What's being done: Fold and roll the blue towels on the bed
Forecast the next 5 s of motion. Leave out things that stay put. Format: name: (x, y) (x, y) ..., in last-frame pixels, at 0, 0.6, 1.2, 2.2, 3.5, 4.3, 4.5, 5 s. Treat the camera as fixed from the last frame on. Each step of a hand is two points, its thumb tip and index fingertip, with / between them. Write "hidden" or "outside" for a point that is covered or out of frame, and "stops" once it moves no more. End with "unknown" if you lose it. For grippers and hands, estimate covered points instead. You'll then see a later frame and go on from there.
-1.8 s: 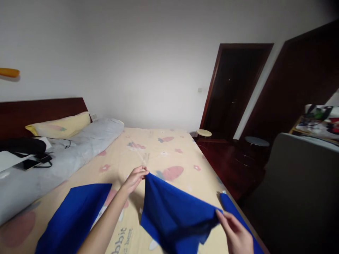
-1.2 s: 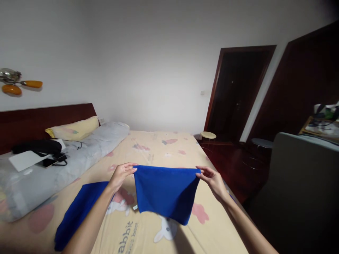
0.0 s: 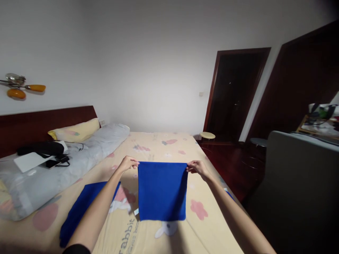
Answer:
blue towel: (162, 190) (164, 191) (164, 211) (165, 214) (164, 215) (164, 212) (164, 212) (165, 207)
left hand: (140, 163)/(139, 164) (139, 210)/(141, 209) (131, 240)/(137, 242) (159, 237)/(159, 220) (152, 214)/(153, 203) (155, 206)/(158, 197) (148, 200)/(149, 192) (150, 195)/(149, 188)
right hand: (186, 161)/(188, 165) (189, 206)/(187, 207) (195, 246)/(192, 247) (168, 239)/(167, 222) (171, 214)/(172, 204) (167, 205)/(167, 198) (176, 201)/(177, 193) (178, 196)/(179, 192)

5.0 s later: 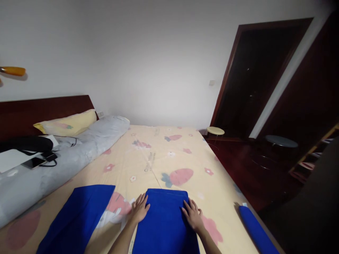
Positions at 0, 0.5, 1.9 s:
left hand: (148, 205)/(148, 196) (147, 204)/(148, 195) (158, 209)/(161, 196)
right hand: (183, 208)/(184, 201) (186, 205)/(185, 202) (170, 211)/(169, 200)

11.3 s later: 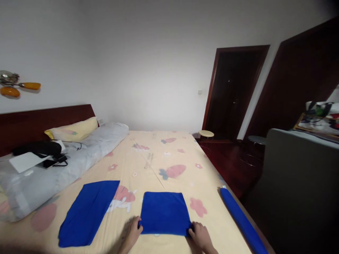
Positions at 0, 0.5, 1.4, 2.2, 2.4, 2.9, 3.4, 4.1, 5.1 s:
right hand: (191, 228)/(191, 226) (171, 237)/(166, 224) (170, 236)/(171, 220) (189, 232)/(182, 220) (192, 235)/(186, 230) (190, 226)/(185, 217) (174, 235)/(171, 220) (186, 228)/(181, 216) (178, 222)/(176, 209)

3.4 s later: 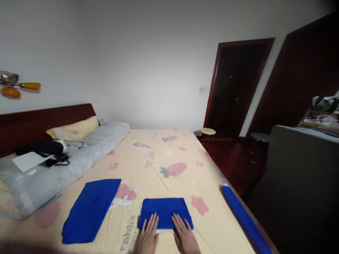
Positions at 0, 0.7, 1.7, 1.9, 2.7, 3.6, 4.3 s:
blue towel: (165, 213) (164, 211) (164, 215) (164, 215) (164, 214) (167, 222) (214, 175)
left hand: (154, 233)/(159, 217) (139, 229)/(149, 215) (144, 220)/(149, 208) (159, 229)/(163, 211) (148, 224)/(152, 208) unknown
right hand: (176, 233)/(172, 218) (188, 225)/(182, 214) (180, 220)/(177, 207) (167, 227)/(163, 212) (181, 221)/(176, 208) (168, 214)/(165, 204) (213, 167)/(212, 161)

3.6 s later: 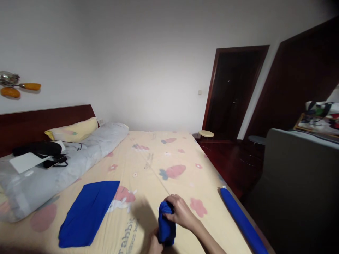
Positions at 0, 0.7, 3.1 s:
blue towel: (166, 223) (212, 176) (229, 219)
blue towel: (89, 212) (89, 212) (97, 205)
right hand: (168, 215)/(164, 205) (211, 168)/(210, 162) unknown

